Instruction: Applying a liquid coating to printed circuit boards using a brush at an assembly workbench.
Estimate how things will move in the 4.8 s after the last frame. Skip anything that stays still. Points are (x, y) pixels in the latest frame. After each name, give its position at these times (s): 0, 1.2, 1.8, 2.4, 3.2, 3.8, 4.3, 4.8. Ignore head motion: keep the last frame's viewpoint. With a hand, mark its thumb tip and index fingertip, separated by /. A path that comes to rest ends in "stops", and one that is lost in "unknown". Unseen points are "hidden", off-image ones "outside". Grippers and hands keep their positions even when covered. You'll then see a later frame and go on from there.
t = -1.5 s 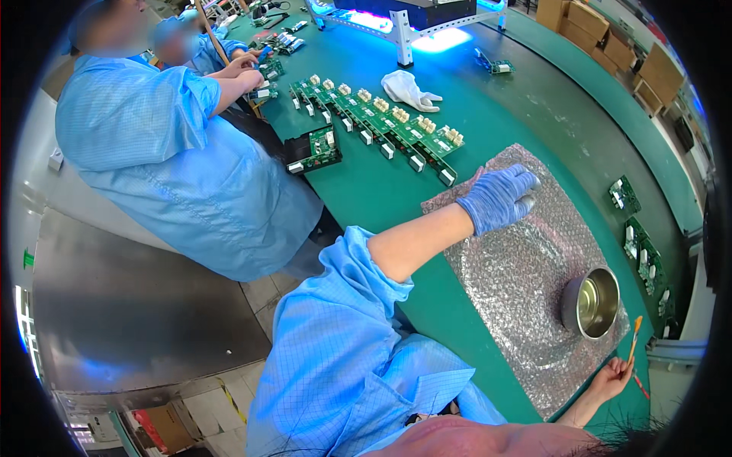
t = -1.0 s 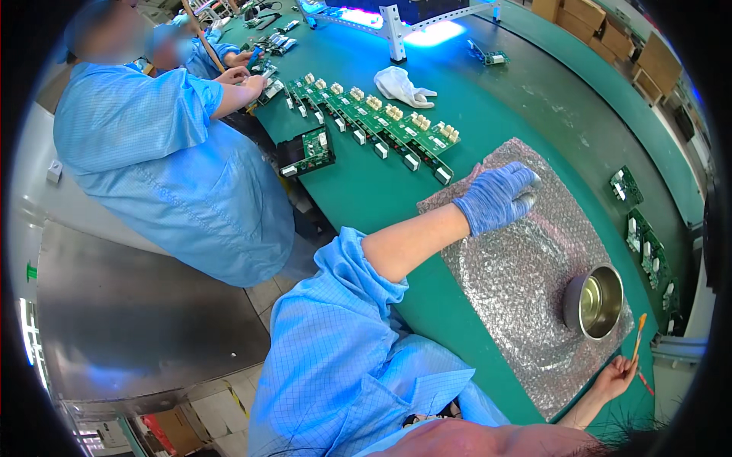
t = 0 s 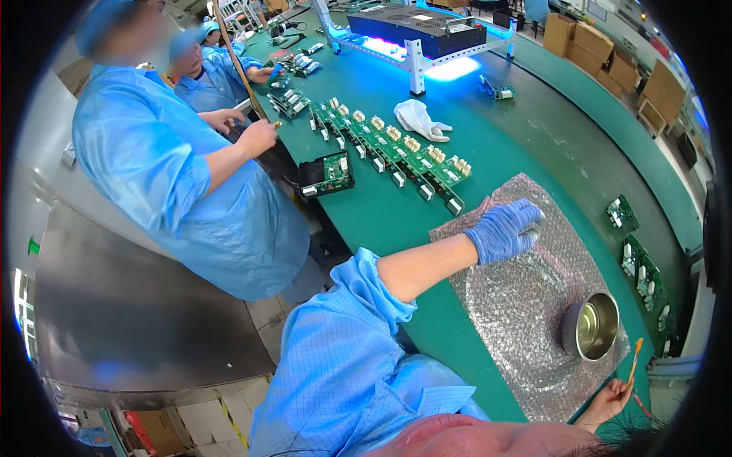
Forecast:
wooden brush with orange bristles: (634, 363) (628, 361) (627, 362) (630, 358) (629, 343) (603, 341) (625, 364) (601, 311)
green circuit board: (621, 215) (621, 215) (617, 208) (610, 218) (551, 208) (565, 258) (568, 271) (556, 287)
left hand: (534, 235)/(540, 220) (588, 209)/(596, 185) (612, 189)/(613, 184) (604, 202)/(603, 191) (533, 214)/(536, 200) (547, 226)/(548, 221) (551, 233)/(555, 230) (552, 244)/(554, 244)
right hand: (632, 386)/(632, 380) (625, 384)/(627, 376) (626, 385)/(627, 376) (628, 381)/(629, 374) (636, 372)/(636, 359) (616, 344)/(611, 341) (641, 369)/(635, 367) (615, 333)/(613, 319)

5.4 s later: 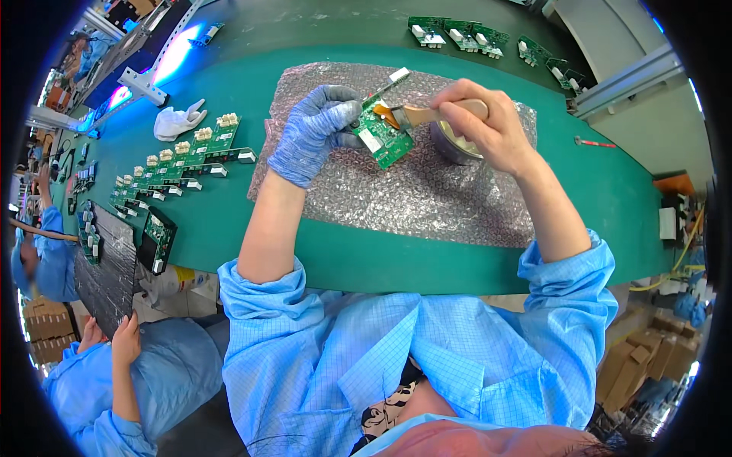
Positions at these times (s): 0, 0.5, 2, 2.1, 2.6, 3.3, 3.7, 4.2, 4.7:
wooden brush with orange bristles: (426, 114) (415, 120) (429, 131) (442, 131) (552, 129) (552, 131) (498, 127) (546, 134) (456, 111)
green circuit board: (382, 131) (381, 132) (367, 98) (363, 90) (247, 38) (219, 45) stops
green circuit board: (428, 32) (428, 32) (428, 32) (428, 32) (428, 32) (401, 14) (404, 49) (401, 110) (401, 138)
left hand: (351, 106)/(353, 96) (354, 103)/(354, 96) (339, 93)/(332, 82) (336, 83)/(329, 73) (247, 33)/(248, 40) (379, 7)/(368, 7) (351, 54)/(353, 55) (349, 91)/(357, 88) (367, 102)/(374, 97)
right hand: (445, 113)/(438, 111) (440, 123)/(431, 115) (452, 118)/(443, 121) (474, 124)/(464, 125) (580, 143)/(572, 137) (577, 140)/(568, 135) (513, 119)/(505, 121) (568, 125)/(559, 128) (489, 119)/(477, 112)

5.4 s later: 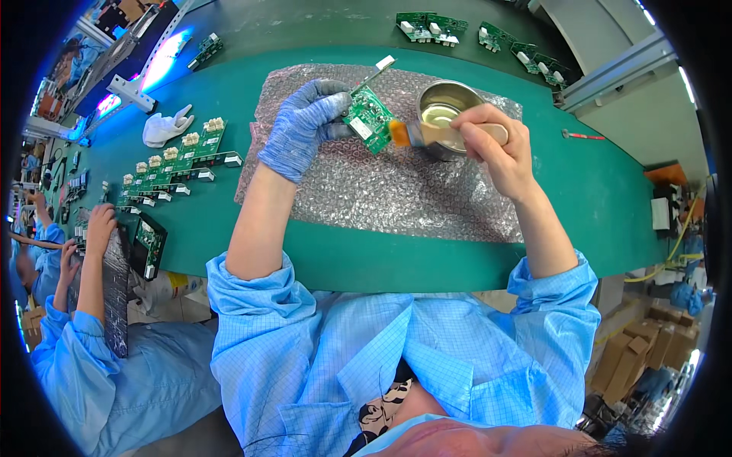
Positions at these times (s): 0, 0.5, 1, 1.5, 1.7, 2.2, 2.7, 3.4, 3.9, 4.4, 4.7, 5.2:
wooden brush with orange bristles: (440, 134) (420, 138) (433, 140) (426, 133) (425, 133) (541, 125) (544, 131) (489, 124) (521, 123) (465, 118) (425, 122) (453, 154)
green circuit board: (369, 119) (370, 123) (376, 118) (365, 98) (366, 97) (282, 42) (225, 42) stops
green circuit board: (413, 27) (413, 27) (413, 27) (413, 27) (413, 27) (413, 27) (413, 27) (370, 69) (381, 109) (391, 152) (384, 157) (382, 141)
left hand: (343, 97)/(344, 90) (345, 100)/(347, 92) (348, 101)/(348, 91) (335, 90)/(333, 83) (335, 90)/(332, 82) (265, 36)/(259, 43) (369, 7)/(359, 4) (325, 58)/(332, 58) (328, 95)/(334, 93) (359, 110)/(364, 110) (363, 114)/(366, 113) (358, 110)/(359, 108)
right hand: (463, 129)/(453, 128) (438, 134)/(431, 128) (454, 132)/(447, 129) (447, 122)/(439, 124) (447, 122)/(439, 124) (568, 134)/(560, 128) (571, 142)/(564, 138) (502, 118)/(496, 119) (541, 115)/(533, 118) (502, 121)/(491, 114) (449, 124)/(441, 116) (476, 144)/(467, 145)

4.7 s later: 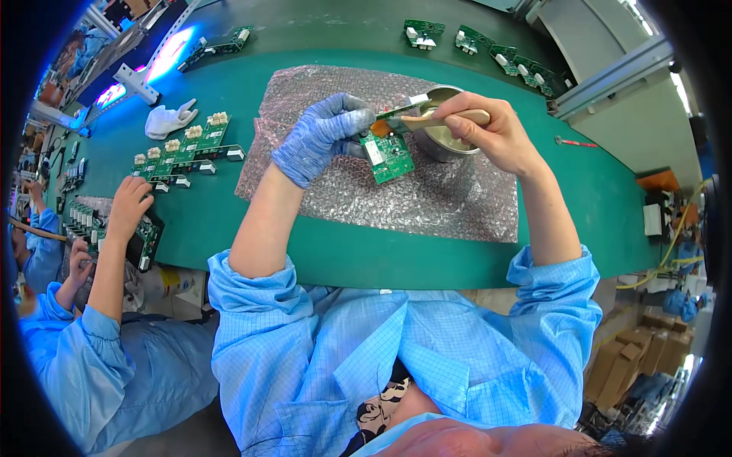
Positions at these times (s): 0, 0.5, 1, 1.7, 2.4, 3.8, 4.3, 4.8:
wooden brush with orange bristles: (426, 121) (451, 153) (419, 143) (448, 118) (432, 140) (514, 132) (481, 128) (527, 129)
green circuit board: (387, 152) (383, 137) (379, 135) (379, 115) (374, 105) (254, 28) stops
green circuit board: (422, 34) (422, 34) (422, 34) (422, 34) (422, 34) (376, 26) (377, 74) (374, 108)
left hand: (366, 112)/(369, 112) (362, 109)/(361, 108) (360, 108)/(355, 108) (353, 103)/(347, 105) (345, 96)/(339, 98) (362, 13)/(353, 12) (335, 70)/(340, 69) (329, 91)/(341, 89)
right hand: (448, 122)/(440, 116) (473, 144)/(464, 144) (437, 133)/(432, 129) (469, 120)/(460, 121) (455, 129)/(446, 131) (539, 136)/(532, 133) (493, 119)/(487, 123) (545, 120)/(538, 123)

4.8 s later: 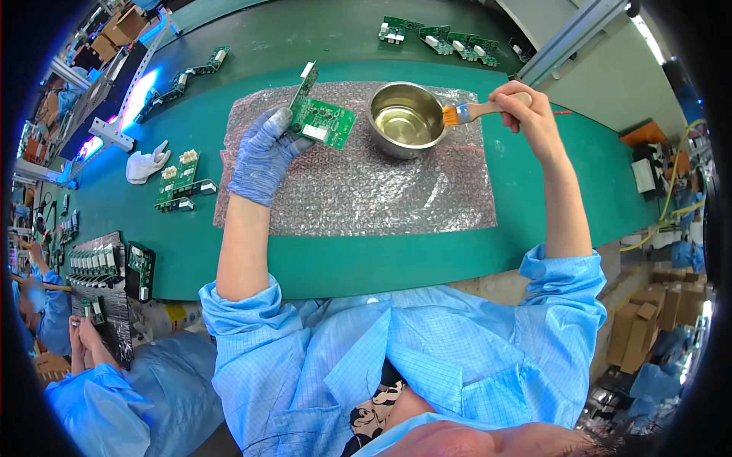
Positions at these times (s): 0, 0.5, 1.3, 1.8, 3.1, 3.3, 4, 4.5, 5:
wooden brush with orange bristles: (483, 109) (380, 110) (393, 152) (354, 137) (378, 138) (402, 130) (495, 111) (497, 117) (445, 115)
green circuit board: (324, 121) (330, 147) (325, 140) (326, 143) (316, 120) (315, 115) (216, 59) stops
green circuit board: (396, 31) (396, 31) (396, 31) (396, 31) (396, 31) (396, 31) (396, 31) (374, 19) (352, 48)
left hand: (279, 114)/(292, 109) (293, 120)/(307, 115) (296, 120)/(303, 113) (302, 122)/(307, 116) (295, 117)/(290, 111) (289, 110)/(286, 105) (268, 37)/(268, 35) (364, 23)/(360, 15) (288, 61)/(291, 63)
right hand: (499, 95)/(494, 101) (411, 108)/(402, 102) (412, 138)/(405, 139) (370, 131)/(365, 129) (394, 124)/(389, 128) (427, 120)/(420, 122) (522, 114)/(515, 113) (521, 119)/(515, 118) (465, 107)/(457, 109)

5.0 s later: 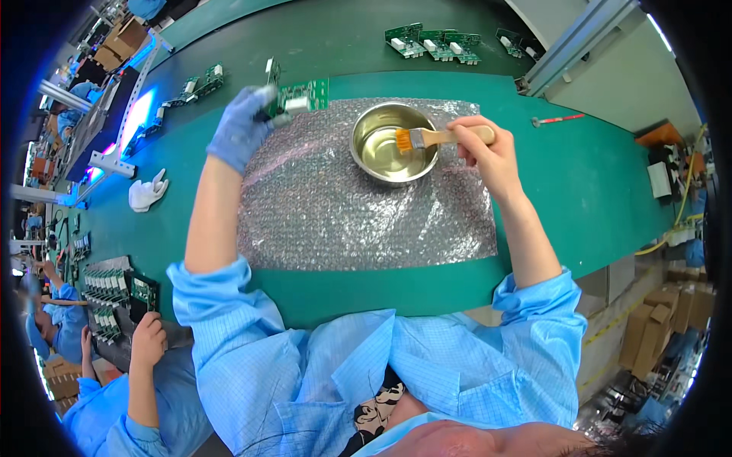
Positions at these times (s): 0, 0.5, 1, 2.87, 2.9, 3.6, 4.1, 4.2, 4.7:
wooden brush with orange bristles: (439, 137) (446, 130) (413, 130) (352, 166) (357, 171) (359, 156) (464, 128) (486, 130) (501, 130)
green circuit board: (300, 98) (289, 177) (295, 198) (299, 177) (297, 175) (286, 156) (252, 111) (234, 99) (213, 79)
left hand: (267, 88)/(273, 87) (255, 151)/(269, 145) (268, 157)/(283, 146) (280, 163)/(280, 159) (278, 163)/(278, 159) (266, 157)/(263, 156) (232, 98)/(229, 101) (217, 91)/(216, 97) (336, 30)/(323, 29)
right hand: (461, 128)/(453, 129) (465, 117)/(457, 121) (449, 122)/(438, 119) (375, 154)/(369, 154) (376, 159)/(370, 158) (378, 146)/(371, 149) (497, 130)/(488, 126) (516, 133)/(508, 127) (532, 136)/(522, 132)

